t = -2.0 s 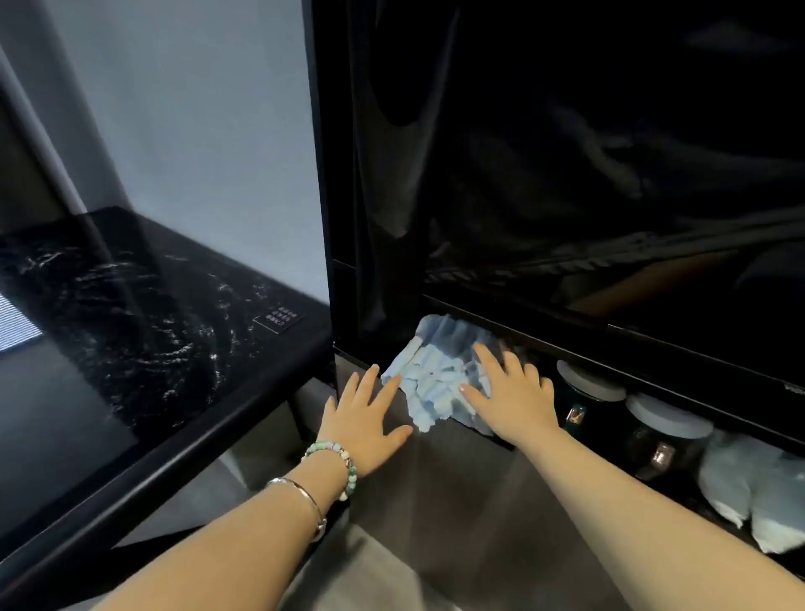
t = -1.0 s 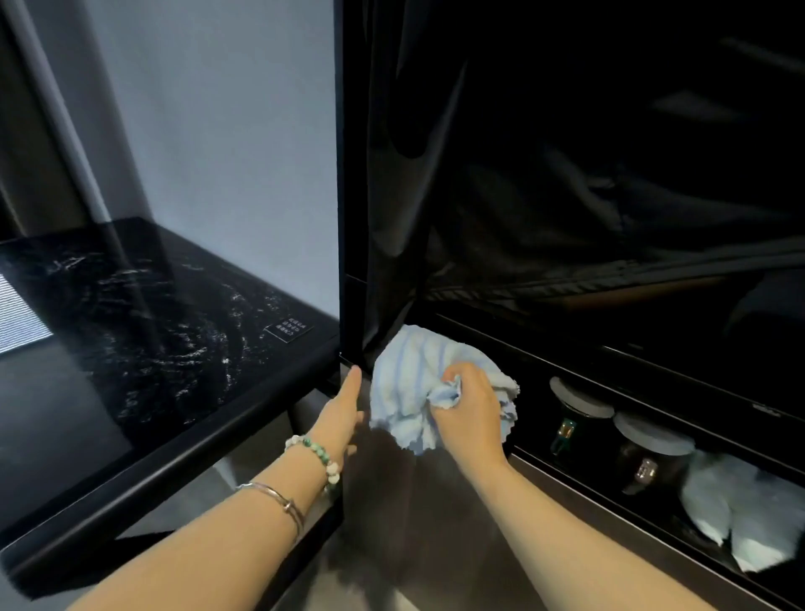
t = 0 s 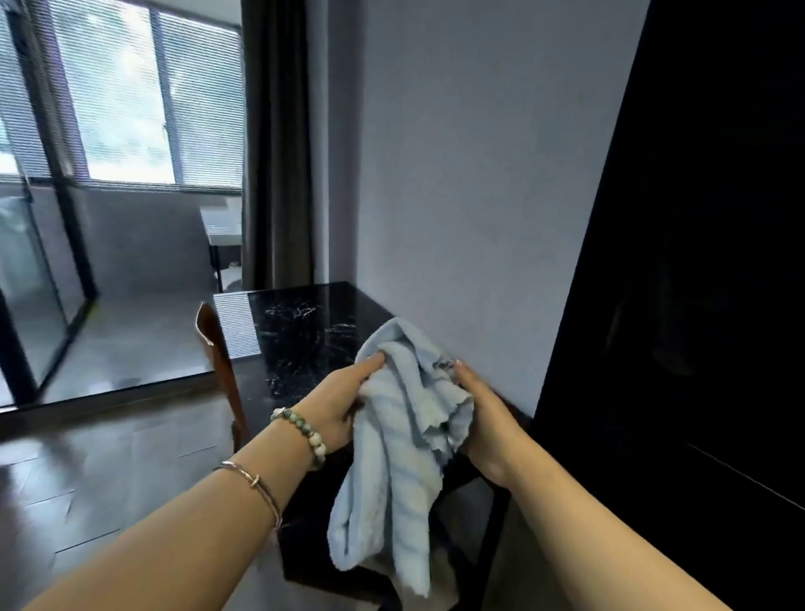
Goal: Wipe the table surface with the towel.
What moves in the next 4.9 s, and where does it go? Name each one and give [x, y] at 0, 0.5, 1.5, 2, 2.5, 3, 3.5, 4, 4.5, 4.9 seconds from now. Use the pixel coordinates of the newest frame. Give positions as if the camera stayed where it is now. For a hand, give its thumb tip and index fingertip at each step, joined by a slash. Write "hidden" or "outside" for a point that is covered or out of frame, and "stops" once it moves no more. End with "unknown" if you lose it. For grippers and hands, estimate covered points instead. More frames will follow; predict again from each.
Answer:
light blue striped towel: [396, 447] [308, 418] [287, 426] [316, 376] [347, 437] [323, 435] [318, 463] [343, 463] [349, 470] [340, 509]
left hand: [388, 355]/[405, 375] [301, 366]/[312, 380] [303, 319]/[311, 335] [317, 349]/[329, 343] [346, 331]/[347, 346] [318, 339]/[321, 334] [287, 348]/[285, 363] [316, 386]/[317, 375] [330, 407]/[343, 416] [333, 435]/[318, 427]
right hand: [443, 358]/[423, 364] [348, 369]/[351, 381] [297, 366]/[311, 332] [366, 259]/[359, 272] [355, 340]/[356, 340] [335, 385]/[338, 343] [372, 371]/[388, 362] [387, 402]/[384, 396] [452, 346]/[398, 368] [360, 475]/[378, 419]

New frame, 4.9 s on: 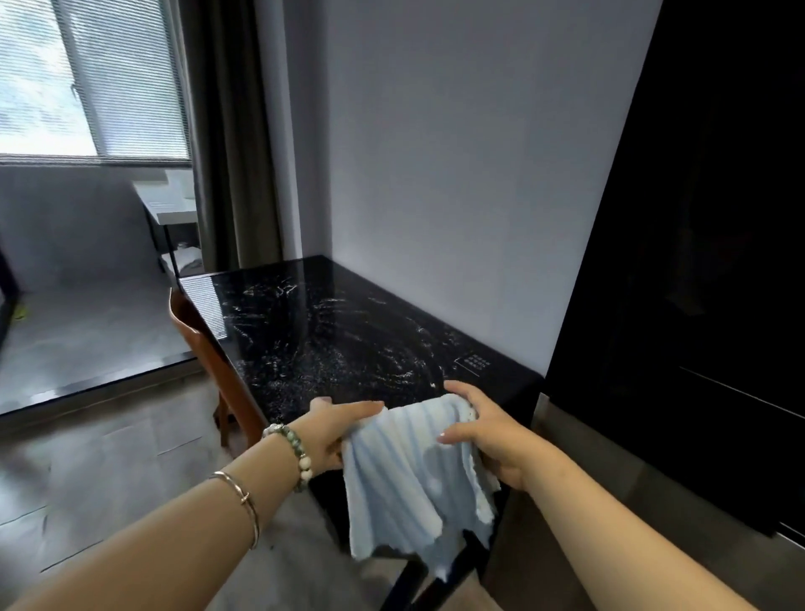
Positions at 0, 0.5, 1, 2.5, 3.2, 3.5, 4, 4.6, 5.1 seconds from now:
light blue striped towel: [413, 479] [418, 423] [470, 359] [501, 389] [489, 399] [507, 379] [483, 395] [452, 418] [435, 429]
left hand: [399, 409]/[367, 404] [416, 387]/[405, 381] [445, 327]/[454, 338] [445, 400]/[428, 368] [443, 402]/[426, 369] [444, 401]/[426, 370] [423, 405]/[411, 373] [399, 421]/[389, 391] [350, 438]/[350, 408]
right hand: [434, 444]/[435, 388] [443, 372]/[466, 358] [461, 350]/[476, 321] [496, 383]/[498, 379] [480, 394]/[484, 393] [502, 370]/[502, 376] [475, 391]/[474, 391] [444, 425]/[440, 410] [424, 429]/[424, 422]

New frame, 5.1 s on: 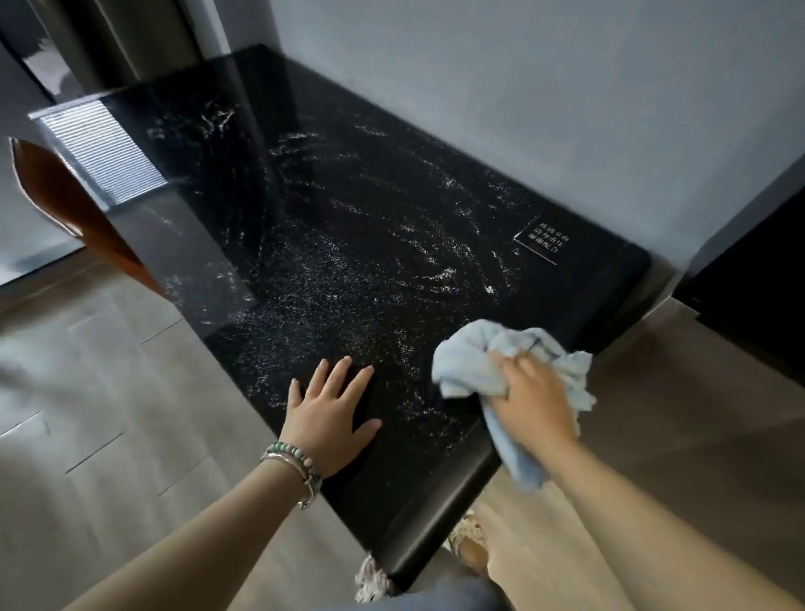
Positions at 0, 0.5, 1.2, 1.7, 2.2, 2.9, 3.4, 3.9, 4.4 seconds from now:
light blue striped towel: [508, 378] [501, 379] [443, 451] [491, 429] [590, 417] [439, 493] [370, 542] [405, 475] [444, 465]
left hand: [381, 414]/[370, 357] [369, 421]/[368, 367] [332, 438]/[355, 408] [326, 448]/[349, 405] [336, 452]/[347, 410] [334, 465]/[347, 419] [291, 454]/[321, 413] [271, 470]/[312, 421] [253, 454]/[300, 418]
right hand: [493, 381]/[486, 361] [490, 369]/[484, 360] [428, 463]/[419, 432] [478, 426]/[474, 396] [579, 391]/[584, 370] [410, 499]/[406, 447] [325, 555]/[320, 495] [386, 459]/[395, 417] [424, 433]/[456, 413]

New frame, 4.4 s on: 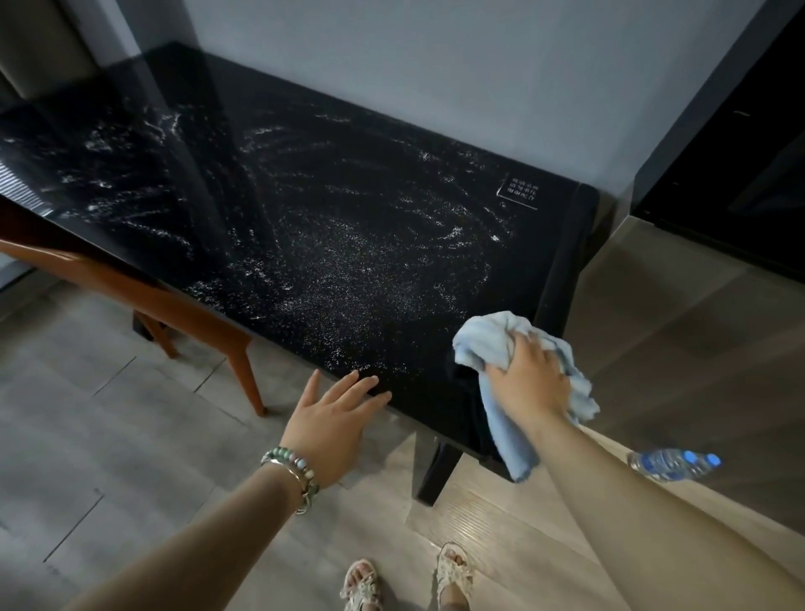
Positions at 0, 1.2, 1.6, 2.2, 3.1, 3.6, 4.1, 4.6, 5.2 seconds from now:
light blue striped towel: [518, 375] [454, 387] [436, 385] [533, 304] [556, 260] [563, 263] [543, 274] [555, 233] [552, 209]
left hand: [359, 414]/[392, 371] [345, 364]/[322, 331] [333, 364]/[322, 330] [377, 349]/[344, 326] [459, 313]/[418, 277] [464, 312]/[413, 279] [465, 310]/[411, 269] [477, 265]/[424, 237] [464, 252]/[419, 232]
right hand: [498, 354]/[511, 336] [425, 389]/[413, 347] [404, 397]/[390, 357] [506, 294]/[497, 283] [535, 261]/[524, 246] [539, 256]/[536, 243] [515, 272]/[506, 252] [534, 233]/[527, 208] [534, 203]/[526, 192]

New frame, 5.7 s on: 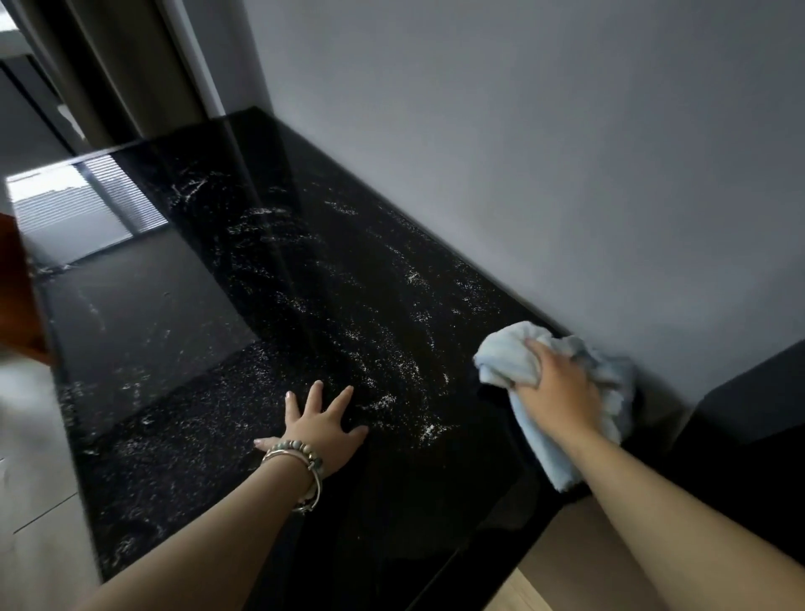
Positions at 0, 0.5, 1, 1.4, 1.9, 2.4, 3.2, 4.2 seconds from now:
light blue striped towel: [553, 387] [548, 348] [524, 332] [515, 318] [482, 332] [459, 380] [402, 463] [320, 580]
left hand: [367, 422]/[350, 379] [355, 409]/[338, 375] [346, 384]/[336, 361] [339, 389]/[337, 364] [338, 385]/[336, 360] [340, 390]/[338, 358] [292, 457]/[305, 416] [224, 531]/[250, 482]
right hand: [519, 366]/[521, 352] [525, 320]/[532, 315] [502, 305]/[505, 304] [492, 296]/[498, 285] [452, 325]/[451, 306] [425, 376]/[412, 371] [365, 459]/[354, 431] [269, 553]/[267, 519]

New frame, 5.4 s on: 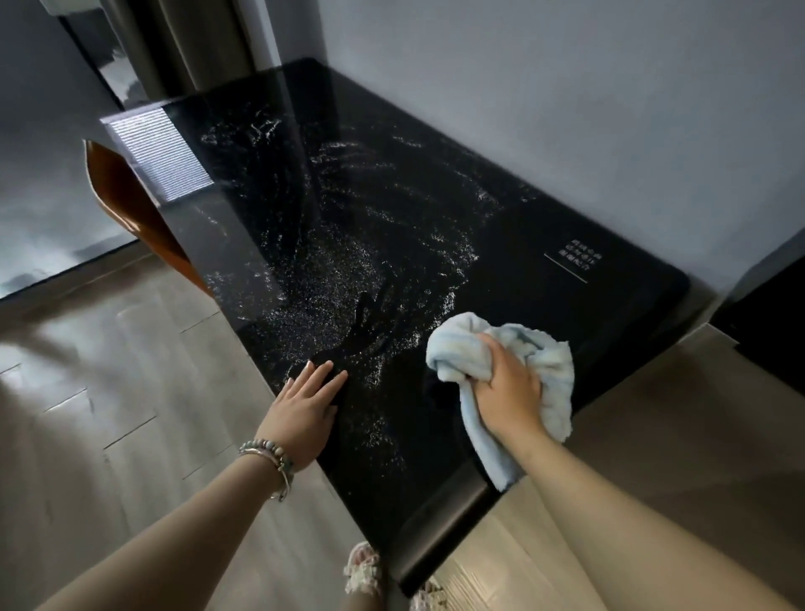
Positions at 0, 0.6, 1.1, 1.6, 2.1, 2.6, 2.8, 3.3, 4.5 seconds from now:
light blue striped towel: [502, 380] [402, 432] [338, 446] [334, 440] [353, 429] [497, 404] [538, 365] [505, 314] [464, 258]
left hand: [335, 397]/[345, 358] [282, 392]/[320, 358] [274, 375]/[308, 352] [260, 358]/[295, 336] [273, 351]/[302, 332] [334, 321]/[351, 294] [349, 298]/[360, 268] [386, 283]/[388, 238] [399, 249]/[406, 208]
right hand: [476, 370]/[474, 338] [379, 397]/[380, 379] [314, 407]/[331, 386] [294, 423]/[328, 376] [305, 397]/[345, 379] [481, 363]/[521, 334] [517, 333]/[541, 295] [478, 292]/[482, 281] [438, 249]/[442, 231]

